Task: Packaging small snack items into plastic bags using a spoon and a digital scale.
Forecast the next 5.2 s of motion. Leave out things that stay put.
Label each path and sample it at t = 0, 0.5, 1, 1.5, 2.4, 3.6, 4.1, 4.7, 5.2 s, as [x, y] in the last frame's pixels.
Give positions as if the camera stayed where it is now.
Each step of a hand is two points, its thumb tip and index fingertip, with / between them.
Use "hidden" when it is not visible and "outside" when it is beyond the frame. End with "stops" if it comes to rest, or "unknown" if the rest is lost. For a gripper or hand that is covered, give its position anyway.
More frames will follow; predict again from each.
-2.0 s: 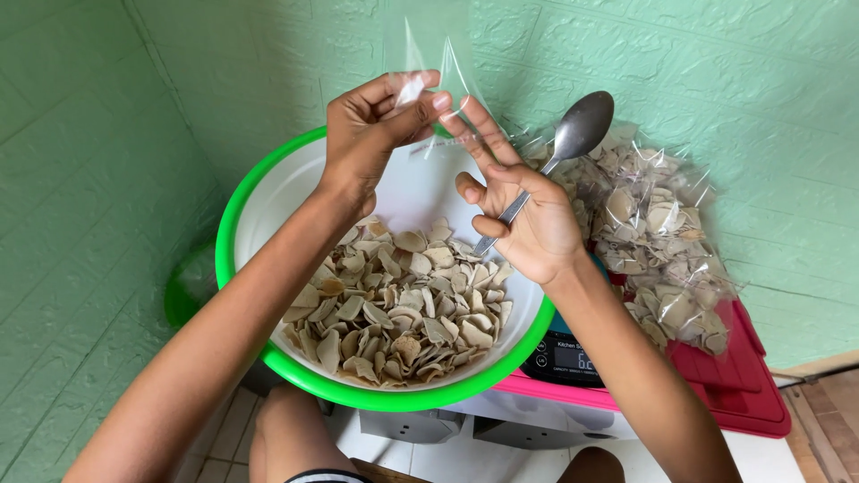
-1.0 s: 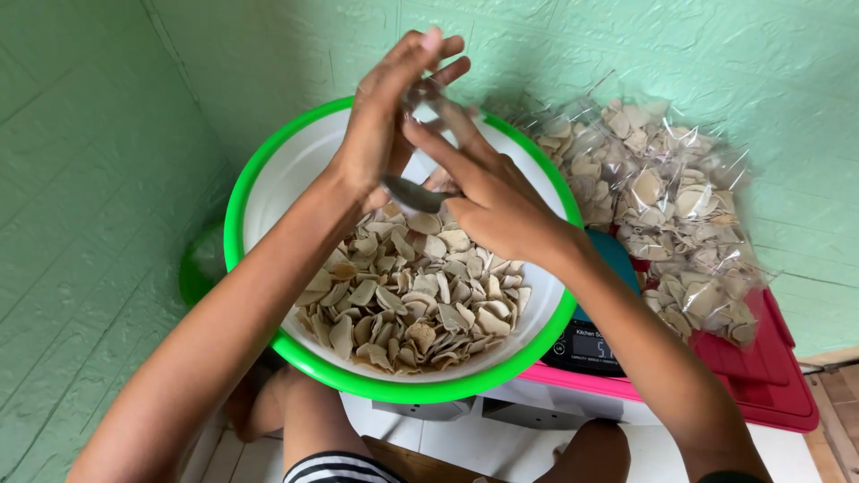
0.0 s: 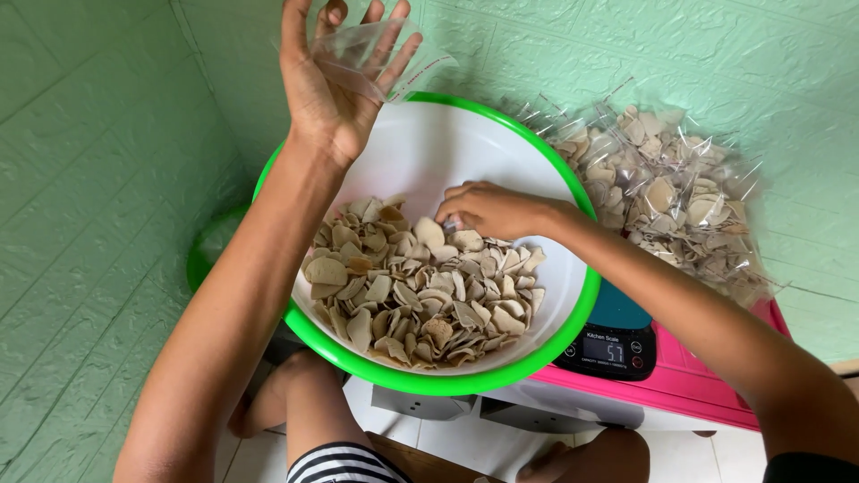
metal spoon: [454, 223] [465, 219] [499, 78] [484, 47] [447, 257] [499, 81] [506, 230] [486, 248] [520, 117]
small clear plastic bag: [376, 60] [374, 75] [378, 73] [355, 72] [365, 70] [354, 73] [382, 76] [386, 81] [388, 86]
left hand: outside/[332, 34] [316, 9]/[338, 45] [329, 10]/[351, 45] [295, 32]/[329, 48] [293, 27]/[329, 53] [281, 36]/[319, 49] [320, 38]/[354, 54] [325, 43]/[356, 54] [339, 55]/[361, 73]
right hand: [461, 212]/[439, 226] [482, 214]/[455, 218] [561, 66]/[515, 77] [541, 40]/[498, 43] [454, 255]/[438, 265] [565, 94]/[532, 99] [515, 216]/[499, 230] [496, 236]/[481, 245] [559, 102]/[534, 104]

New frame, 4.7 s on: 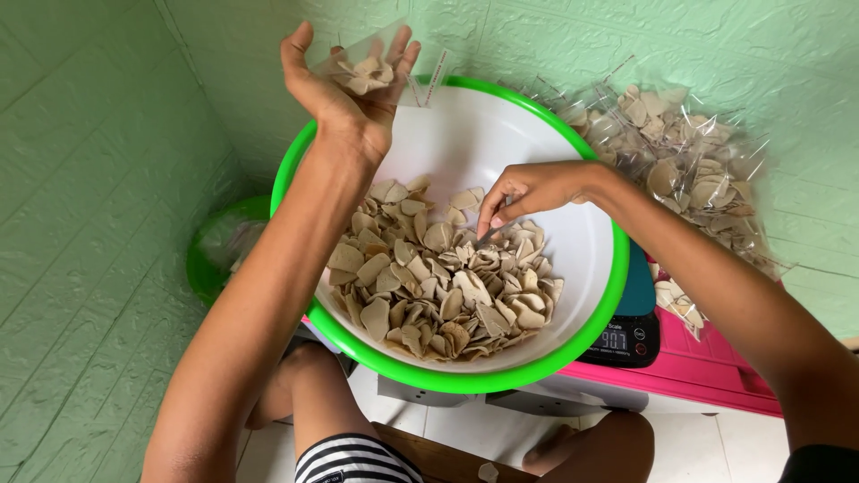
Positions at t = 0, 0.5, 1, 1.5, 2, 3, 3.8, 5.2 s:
metal spoon: [483, 239] [514, 103] [491, 163] [476, 203] [456, 229] [497, 137] [450, 229] [503, 122]
left hand: [305, 32]/[341, 42] [322, 44]/[347, 62] [304, 50]/[336, 56] [296, 46]/[338, 43] [305, 47]/[348, 56] [292, 55]/[324, 64] [300, 50]/[338, 64] [314, 52]/[353, 57]
right hand: [493, 227]/[479, 236] [553, 86]/[528, 89] unknown

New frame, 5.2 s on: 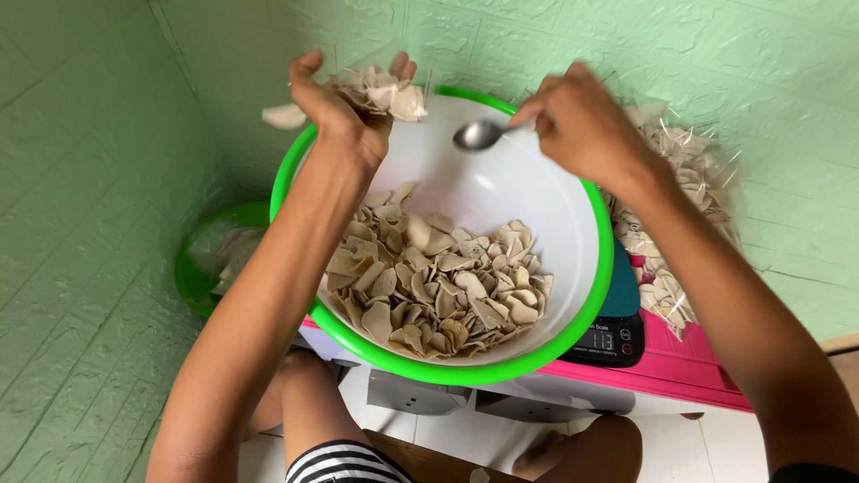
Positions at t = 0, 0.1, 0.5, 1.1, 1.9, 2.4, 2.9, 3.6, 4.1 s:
metal spoon: [497, 131] [490, 166] [460, 224] [476, 203] [456, 41] [454, 79] [564, 56] [562, 72] [699, 110]
small clear plastic bag: [380, 91] [395, 106] [407, 111] [402, 106] [398, 96] [392, 89] [481, 67] [476, 100] [585, 120]
left hand: [317, 61]/[353, 68] [343, 66]/[373, 75] [357, 66]/[391, 77] [339, 65]/[385, 73] [328, 64]/[376, 61] [326, 64]/[388, 53] [453, 91]/[415, 54] [503, 119]/[464, 81] [553, 143]/[502, 67]
right hand: [548, 132]/[510, 120] [532, 158]/[497, 157] [478, 205]/[453, 227] [509, 193]/[484, 197] [509, 25]/[478, 29] [424, 139]/[437, 107] [513, 68]/[512, 41] [531, 45]/[488, 78] [617, 113]/[605, 91]

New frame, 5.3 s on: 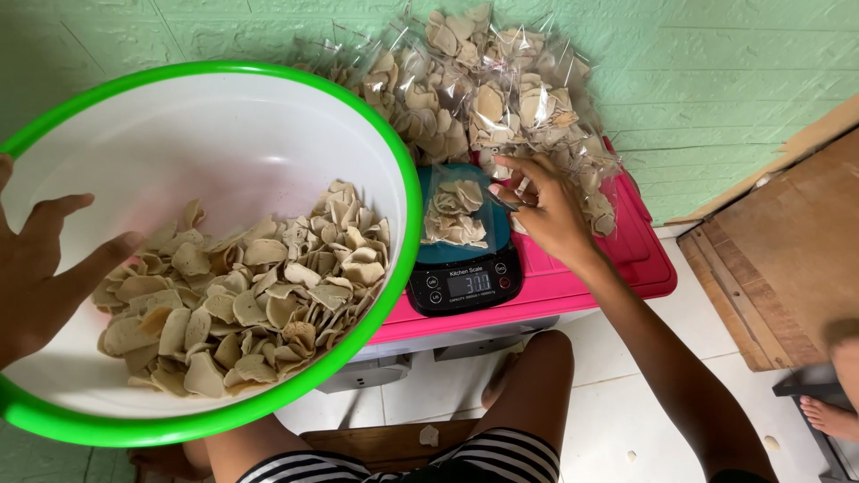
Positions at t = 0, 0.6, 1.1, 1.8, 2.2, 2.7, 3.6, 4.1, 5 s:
metal spoon: [510, 201] [502, 191] [500, 195] [378, 152] [347, 81] [323, 125] [350, 94] [538, 150] [549, 278]
small clear plastic bag: [456, 211] [456, 211] [465, 201] [322, 132] [307, 139] [284, 146] [275, 111] [503, 185] [461, 204]
left hand: [130, 241]/[87, 197] [127, 234]/[84, 196] [67, 192]/[66, 159] [356, 221]/[365, 186] [323, 210]/[317, 165] [302, 210]/[316, 164] [292, 177]/[293, 124] [301, 176]/[293, 77] [278, 128]/[256, 115]
right hand: [495, 191]/[494, 160] [488, 182]/[483, 158] [514, 189]/[483, 172] [355, 133]/[342, 103] [376, 64]/[343, 60] [351, 120]/[324, 112] [360, 81]/[321, 73] [521, 158]/[510, 152] [550, 218]/[539, 224]

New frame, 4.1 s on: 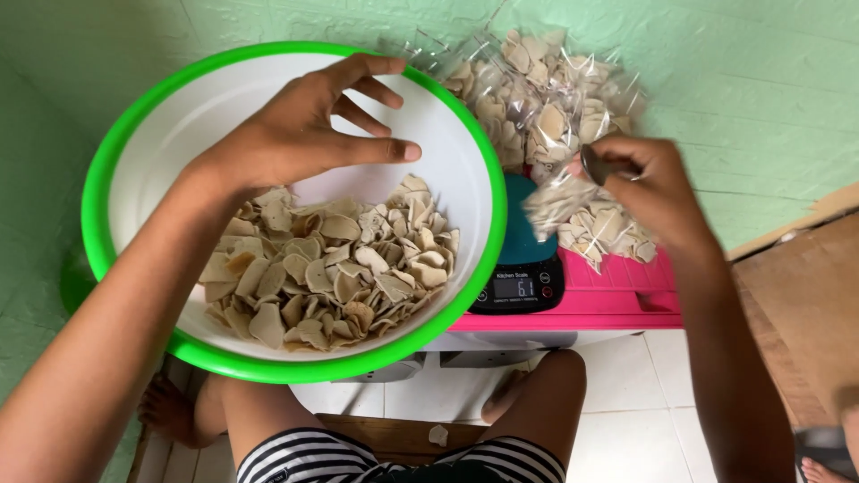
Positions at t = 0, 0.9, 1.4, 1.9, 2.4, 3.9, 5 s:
metal spoon: [601, 166] [589, 290] [571, 265] [574, 267] [573, 266] [521, 151] [448, 119]
small clear plastic bag: [561, 195] [514, 208] [514, 208] [514, 208] [514, 208] [437, 154] [399, 147]
left hand: [407, 155]/[404, 67] [392, 110]/[375, 95] [378, 104]/[381, 97] [377, 126]/[377, 117] [387, 139]/[387, 129] [448, 189]/[456, 173] [414, 173]/[393, 135]
right hand: [584, 171]/[574, 165] [598, 233]/[586, 237] [567, 226]/[573, 198] [568, 225]/[569, 204] [564, 224]/[566, 205] [464, 124]/[453, 118] [456, 124]/[439, 114]

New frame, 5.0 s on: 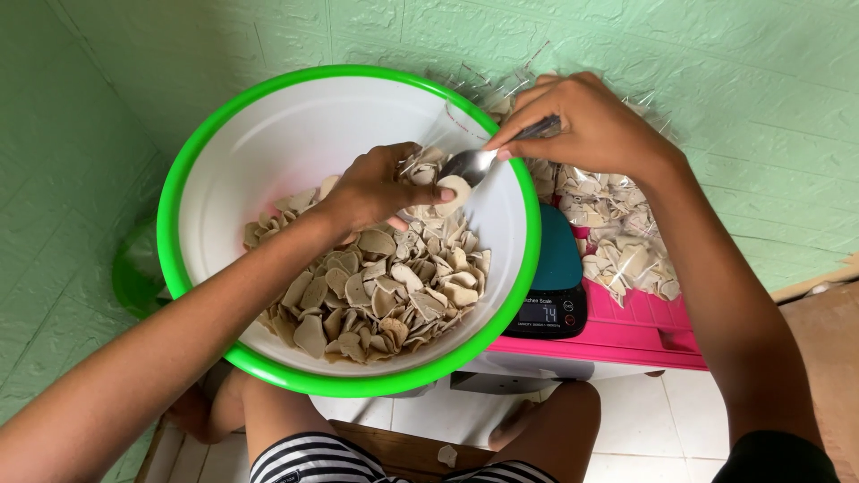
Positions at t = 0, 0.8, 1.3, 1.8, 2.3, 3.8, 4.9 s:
metal spoon: [491, 153] [485, 131] [491, 121] [498, 120] [494, 128] [510, 94] [505, 132]
left hand: [454, 199]/[435, 161] [438, 194]/[434, 161] [438, 188]/[427, 154] [440, 186]/[428, 153] [445, 184]/[429, 152] [445, 180]/[430, 147] [457, 181]/[441, 154]
right hand: [499, 158]/[482, 148] [502, 127]/[490, 120] [503, 117]/[497, 108] [509, 117]/[505, 109] [502, 130]/[496, 123] [519, 94]/[510, 82] [512, 133]/[505, 124]

